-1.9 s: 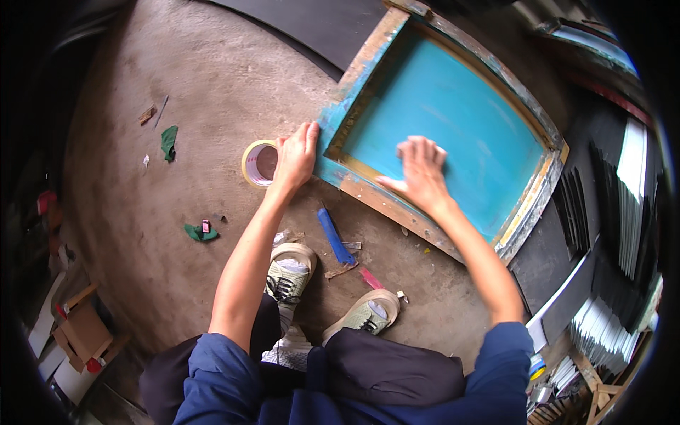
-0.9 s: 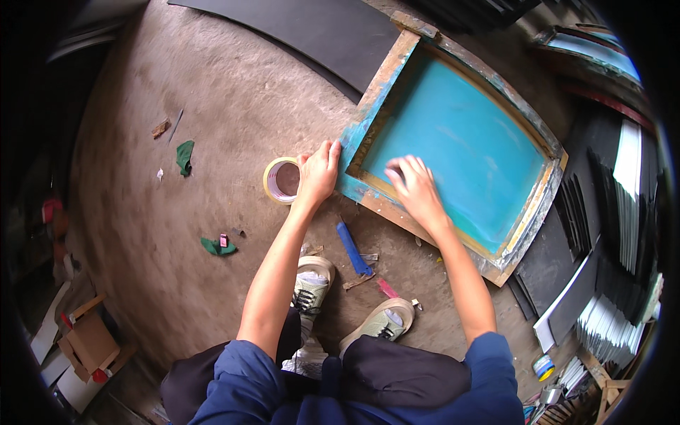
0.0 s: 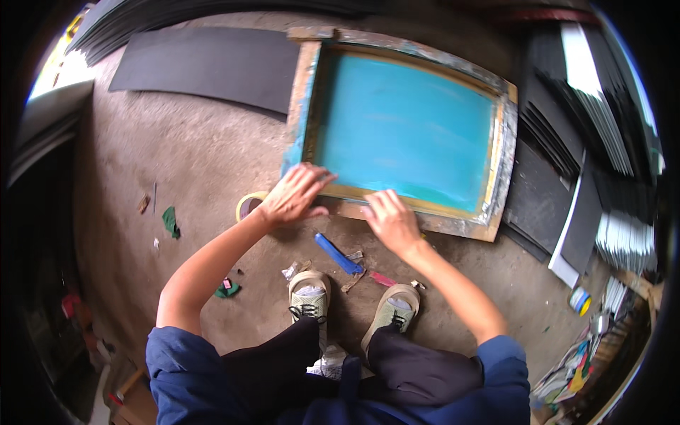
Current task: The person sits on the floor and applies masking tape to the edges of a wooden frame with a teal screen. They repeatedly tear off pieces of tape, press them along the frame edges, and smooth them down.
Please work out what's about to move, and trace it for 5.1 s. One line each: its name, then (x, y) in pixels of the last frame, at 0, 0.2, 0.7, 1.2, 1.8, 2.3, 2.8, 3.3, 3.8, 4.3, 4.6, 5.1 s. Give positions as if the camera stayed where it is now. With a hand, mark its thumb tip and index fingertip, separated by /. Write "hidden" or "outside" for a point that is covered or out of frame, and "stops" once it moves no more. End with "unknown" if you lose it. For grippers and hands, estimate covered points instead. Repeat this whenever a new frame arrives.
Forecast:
roll of clear yellowish tape: (255, 209) (255, 209) (255, 209) (255, 209) (255, 209) (255, 209) (255, 209) (257, 208) outside outside outside outside
left hand: (327, 208)/(334, 176) (322, 215)/(333, 189) (326, 203)/(339, 186) (302, 198)/(309, 183) (357, 207)/(377, 188) (304, 195)/(315, 181) (302, 181)/(309, 160) (267, 219)/(264, 208) (190, 414)/(239, 423) unknown
right hand: (363, 209)/(369, 200) (458, 223)/(462, 217) (428, 225)/(434, 201) (475, 233)/(471, 218) (422, 215)/(419, 204) (472, 227)/(471, 215) (462, 219)/(467, 194) (349, 202)/(337, 182) (420, 391)/(606, 395) unknown

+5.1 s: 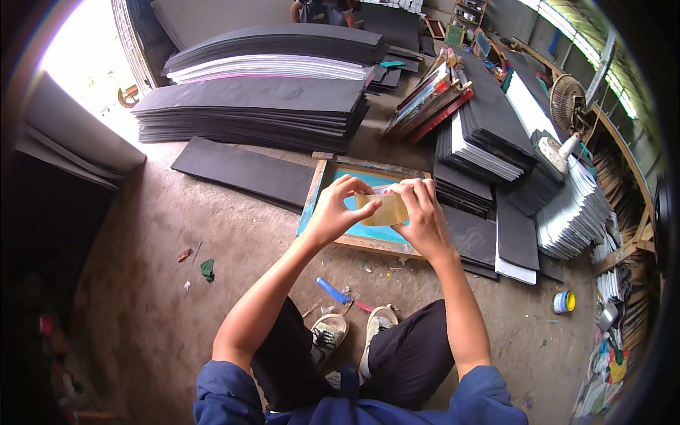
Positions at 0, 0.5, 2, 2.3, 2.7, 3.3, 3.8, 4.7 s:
roll of clear yellowish tape: (381, 207) (381, 207) (384, 203) (381, 205) (377, 209) (374, 211) (371, 217) (371, 218)
left hand: (376, 205)/(371, 194) (367, 204)/(370, 195) (366, 212)/(387, 193) (363, 205)/(370, 189) (366, 204)/(368, 193) (364, 204)/(364, 195) (367, 207)/(364, 198) (365, 204)/(358, 202)
right hand: (395, 218)/(396, 189) (395, 220)/(395, 190) (396, 213)/(403, 187) (394, 215)/(399, 189) (391, 219)/(394, 192) (390, 221)/(390, 194) (382, 224)/(384, 199) (369, 211)/(371, 205)

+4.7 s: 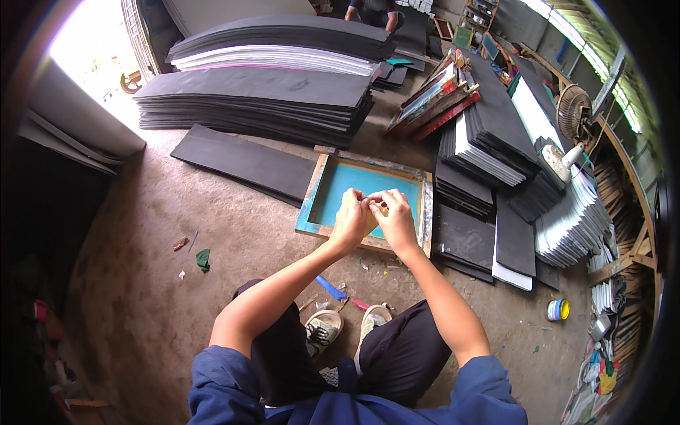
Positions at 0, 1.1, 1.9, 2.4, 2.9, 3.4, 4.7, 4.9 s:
roll of clear yellowish tape: (372, 215) (372, 207) (380, 222) (361, 216) (329, 210) (297, 182) (300, 219) (302, 218)
left hand: (367, 200)/(360, 198) (381, 208)/(365, 203) (386, 225)/(373, 214) (374, 221)/(352, 210) (338, 220)/(321, 203) (305, 175)/(285, 180) (308, 207)/(291, 213) (310, 206)/(293, 211)
right hand: (371, 208)/(373, 202) (398, 191)/(400, 188) (405, 199)/(423, 184) (419, 190)/(438, 184) (431, 185)/(451, 182) (463, 181)/(481, 182) (422, 258)/(434, 259) (421, 257)/(433, 258)

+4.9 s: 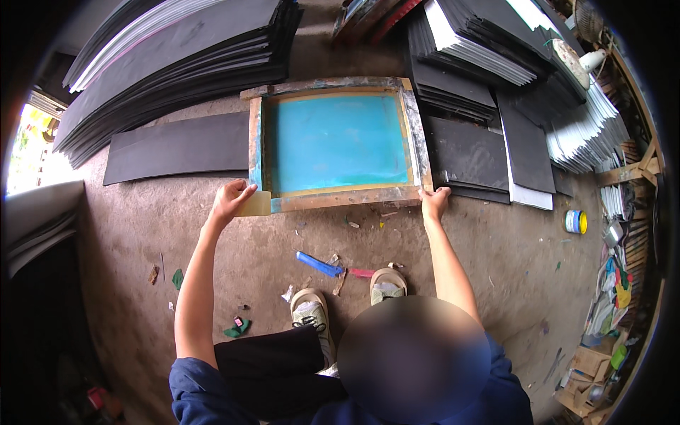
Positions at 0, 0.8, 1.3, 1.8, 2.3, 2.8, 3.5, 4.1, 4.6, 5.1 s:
roll of clear yellowish tape: (253, 204) (248, 210) (246, 213) (248, 216) (251, 216) (251, 221) (257, 221) (257, 221) (254, 221) (234, 224)
blue utility knife: (318, 265) (318, 265) (318, 265) (318, 265) (318, 265) (318, 265) (279, 229) (285, 262) (283, 198) (281, 200)
left hand: (255, 185)/(239, 198) (245, 191)/(237, 200) (251, 196)/(246, 197) (268, 206)/(244, 203) (271, 208)/(256, 200) (273, 209)/(261, 203) (274, 207)/(265, 206) (272, 204)/(264, 205) (265, 201)/(256, 205) (244, 210)/(237, 212)
right hand: (420, 190)/(435, 189) (426, 184)/(433, 181) (421, 190)/(438, 195) (423, 191)/(440, 198) (426, 190)/(441, 191) (326, 255)/(326, 241) (276, 218)/(286, 216) (280, 249)/(288, 245) (276, 210)/(290, 193) (277, 213)/(287, 195)

